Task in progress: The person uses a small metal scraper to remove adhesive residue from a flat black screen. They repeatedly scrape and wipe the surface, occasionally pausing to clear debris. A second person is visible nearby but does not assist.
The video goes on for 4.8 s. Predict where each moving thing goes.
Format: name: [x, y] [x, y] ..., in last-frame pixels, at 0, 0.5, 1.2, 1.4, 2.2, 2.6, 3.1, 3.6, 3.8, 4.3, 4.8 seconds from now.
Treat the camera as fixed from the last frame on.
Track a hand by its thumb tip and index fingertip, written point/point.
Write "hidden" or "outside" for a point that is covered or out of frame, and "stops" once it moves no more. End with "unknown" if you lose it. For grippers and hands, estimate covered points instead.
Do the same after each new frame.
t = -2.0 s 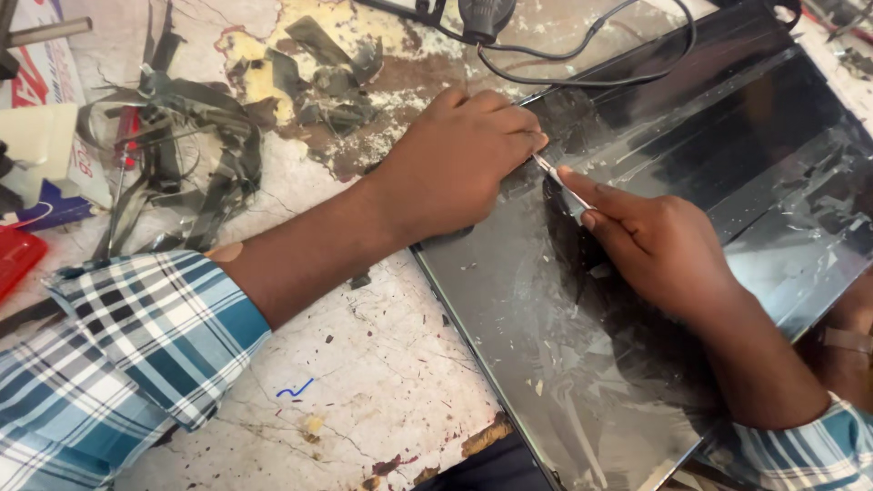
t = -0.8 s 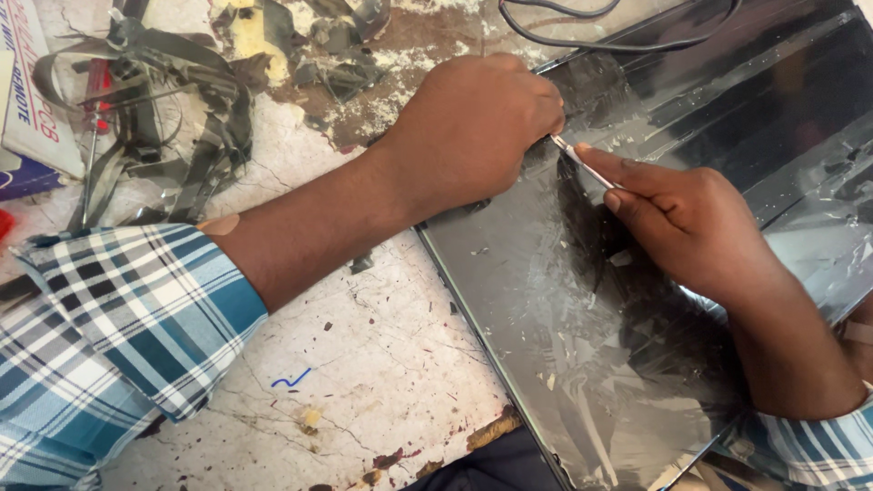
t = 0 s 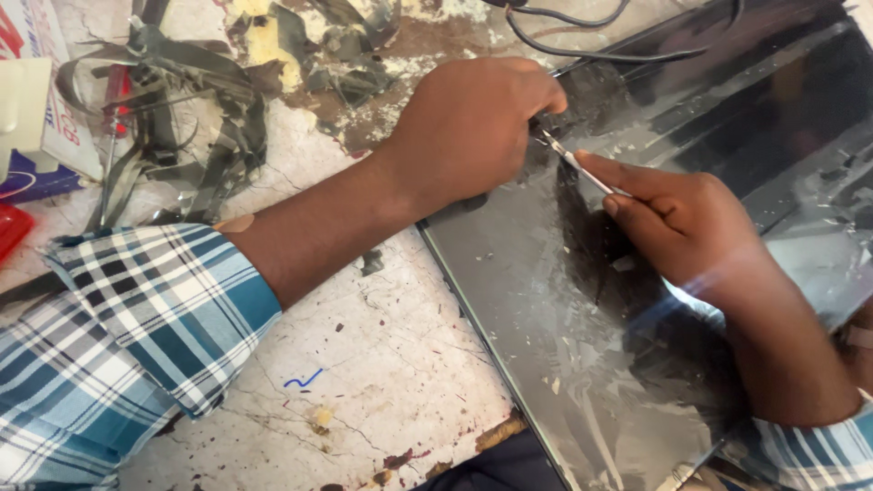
small metal scalpel scraper: [574, 162] [570, 168] [566, 187] [585, 169] [550, 204] [570, 194] [592, 332] [590, 325] [587, 328] [580, 330] [595, 366]
left hand: [517, 116]/[549, 106] [510, 93]/[547, 90] [506, 94]/[545, 91] [517, 110]/[542, 110] [519, 108]/[537, 122] [484, 134]/[535, 129] [497, 149]/[489, 133] [460, 59]/[386, 58] [439, 6]/[390, 7] [436, 16]/[381, 40] [568, 293]/[597, 179]
right hand: [609, 206]/[581, 153] [606, 208]/[578, 156] [594, 223]/[568, 174] [611, 205]/[595, 157] [588, 243]/[560, 191] [611, 232]/[579, 182] [647, 369]/[602, 310] [638, 353]/[594, 304] [635, 357]/[588, 305] [632, 359]/[588, 308] [650, 386]/[603, 350]

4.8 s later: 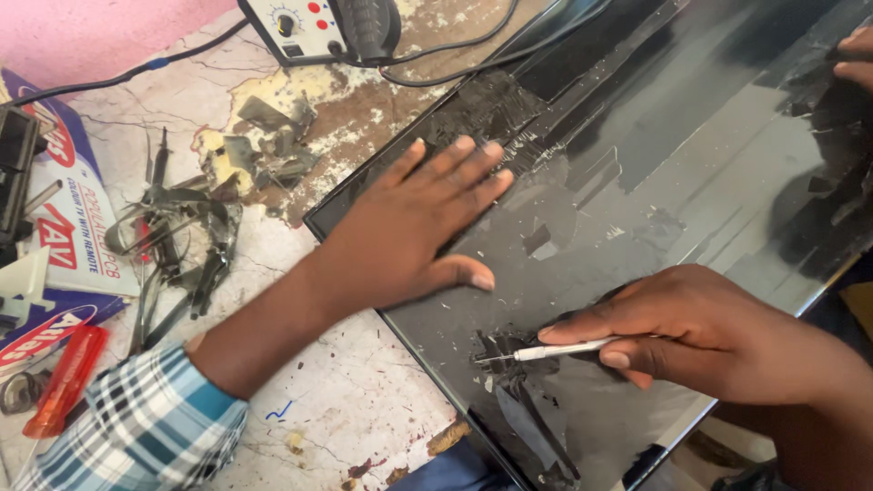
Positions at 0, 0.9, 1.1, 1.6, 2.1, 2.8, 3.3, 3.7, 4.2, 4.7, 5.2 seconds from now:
small metal scalpel scraper: [548, 351] [545, 344] [545, 341] [544, 338] [536, 337] [535, 337] [531, 341] [537, 341] [540, 339] [538, 337] [536, 334]
left hand: [493, 287]/[501, 173] [475, 246]/[471, 172] [472, 257]/[482, 166] [473, 263]/[485, 165] [482, 183]/[480, 177] [476, 150]/[460, 148] [479, 193]/[467, 178] [482, 187]/[469, 189] [479, 178]/[469, 178] [479, 168]/[460, 168] [457, 160]/[448, 155]
right hand: [610, 360]/[555, 333] [608, 358]/[554, 323] [604, 354]/[551, 322] [605, 352]/[552, 319] [589, 353]/[537, 323] [589, 356]/[542, 327] [588, 354]/[541, 323] [587, 356]/[543, 332] [590, 354]/[544, 326] stops

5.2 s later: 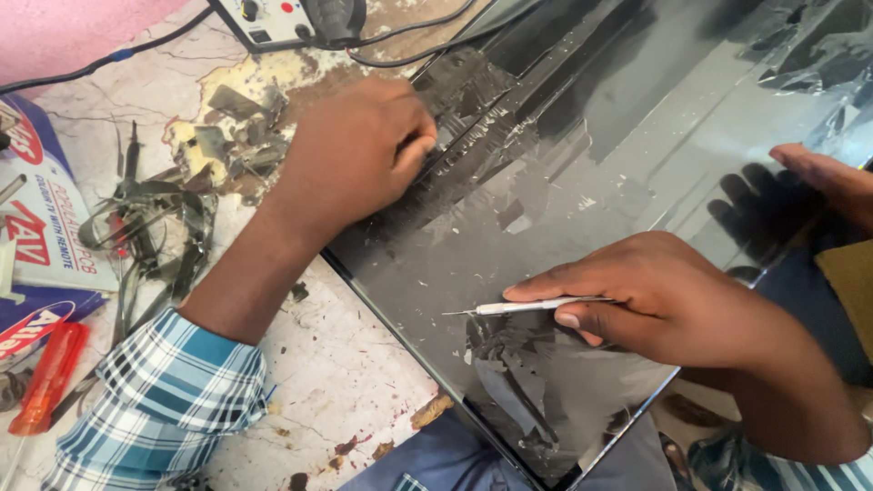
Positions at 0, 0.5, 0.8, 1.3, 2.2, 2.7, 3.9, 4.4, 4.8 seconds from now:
small metal scalpel scraper: [509, 307] [505, 308] [504, 308] [506, 305] [582, 185] [570, 177] [545, 210] [534, 267] [531, 283]
left hand: [427, 140]/[418, 135] [445, 169]/[434, 166] [449, 169]/[438, 160] [441, 160]/[426, 151] [499, 204]/[504, 137] [506, 198]/[508, 135] [478, 168]/[502, 129] [467, 159]/[500, 135] [473, 159]/[501, 135]
right hand: [558, 325]/[513, 295] [557, 327]/[508, 291] [563, 329]/[515, 295] [558, 326]/[504, 286] [616, 211]/[597, 172] [606, 194]/[572, 164] [588, 216]/[558, 213] [592, 284]/[539, 258] [586, 301]/[541, 275]

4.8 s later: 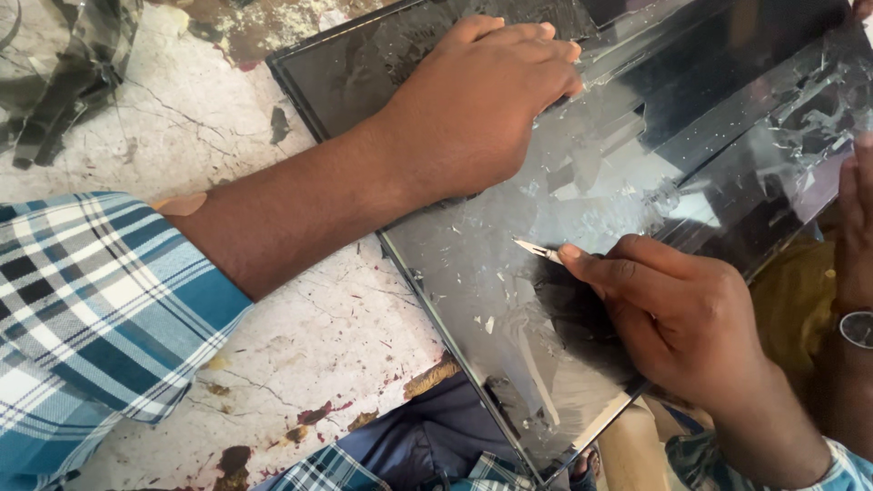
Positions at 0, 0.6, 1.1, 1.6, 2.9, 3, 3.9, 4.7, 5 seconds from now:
small metal scalpel scraper: [552, 255] [567, 279] [666, 217] [733, 191] [604, 83] [602, 83] [597, 79] [588, 68] [586, 76]
left hand: [530, 99]/[566, 84] [544, 123]/[571, 86] [580, 263]/[620, 164] [627, 314]/[640, 171] [493, 26]/outside [494, 27]/outside [493, 25]/outside stops
right hand: [604, 285]/[573, 250] [637, 310]/[595, 271] [699, 253]/[688, 227] [734, 214]/[750, 180] [621, 120]/[614, 72] [623, 120]/[614, 75] [613, 118]/[608, 76] [604, 107]/[597, 66] [605, 116]/[599, 78]

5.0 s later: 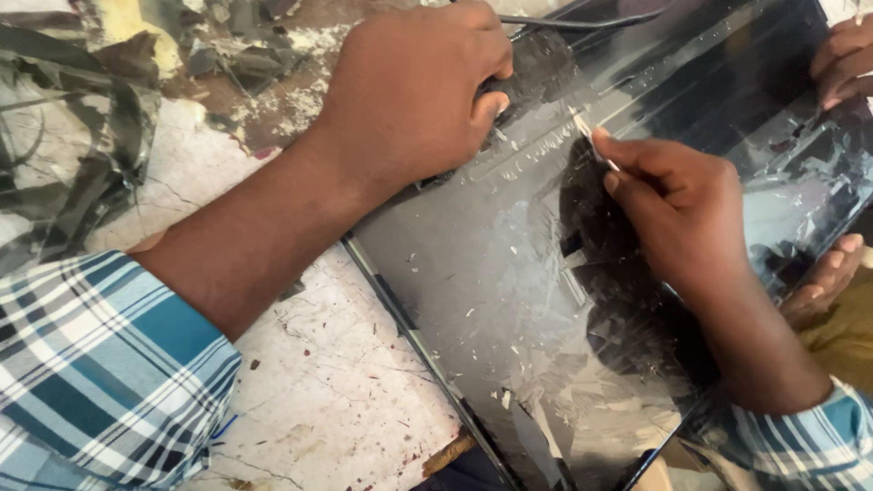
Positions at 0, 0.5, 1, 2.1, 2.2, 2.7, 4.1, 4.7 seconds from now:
small metal scalpel scraper: [592, 139] [602, 139] [581, 154] [588, 151] [606, 138] [624, 194] [619, 199] [618, 200]
left hand: [501, 103]/[490, 78] [503, 103]/[492, 77] [501, 106]/[494, 74] [509, 113]/[540, 81] [521, 124]/[572, 87] [573, 108]/[575, 115] [575, 114]/[591, 102] [583, 108]/[580, 106]
right hand: [612, 177]/[605, 141] [619, 178]/[615, 137] [604, 194]/[589, 149] [608, 185]/[594, 139] [621, 176]/[610, 127] [643, 226]/[626, 189] [633, 224]/[630, 161] [636, 227]/[629, 162]

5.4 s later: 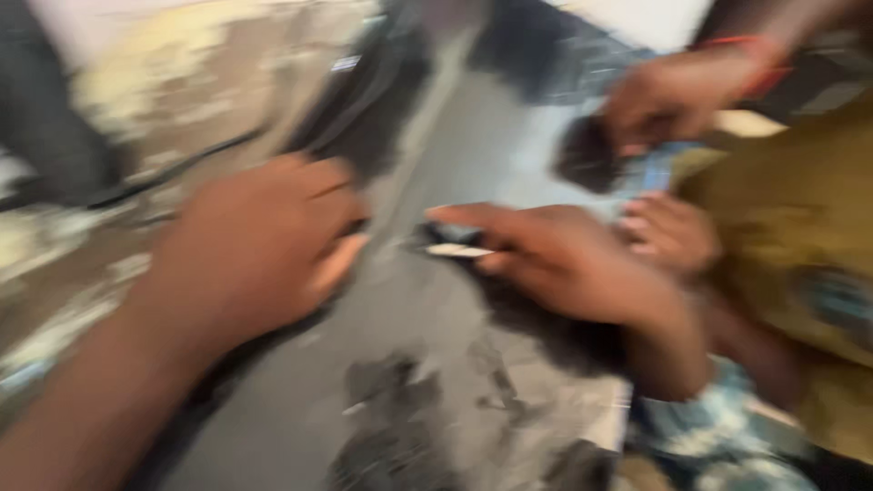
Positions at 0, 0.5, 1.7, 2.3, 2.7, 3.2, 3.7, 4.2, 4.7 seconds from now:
small metal scalpel scraper: [457, 251] [457, 245] [457, 241] [461, 233] [434, 230] [421, 223] [398, 222] [385, 225] [372, 231]
left hand: [348, 252]/[343, 224] [348, 235]/[351, 220] [334, 229]/[335, 214] [352, 209]/[335, 192] [372, 247]/[375, 219] [322, 182]/[319, 178] [305, 176]/[315, 171] stops
right hand: [483, 268]/[442, 209] [482, 263]/[438, 201] [481, 260]/[435, 193] [494, 250]/[456, 201] [458, 250]/[411, 179] [442, 243]/[414, 207] [435, 250]/[404, 220] [428, 251]/[388, 227] [416, 258]/[373, 236]

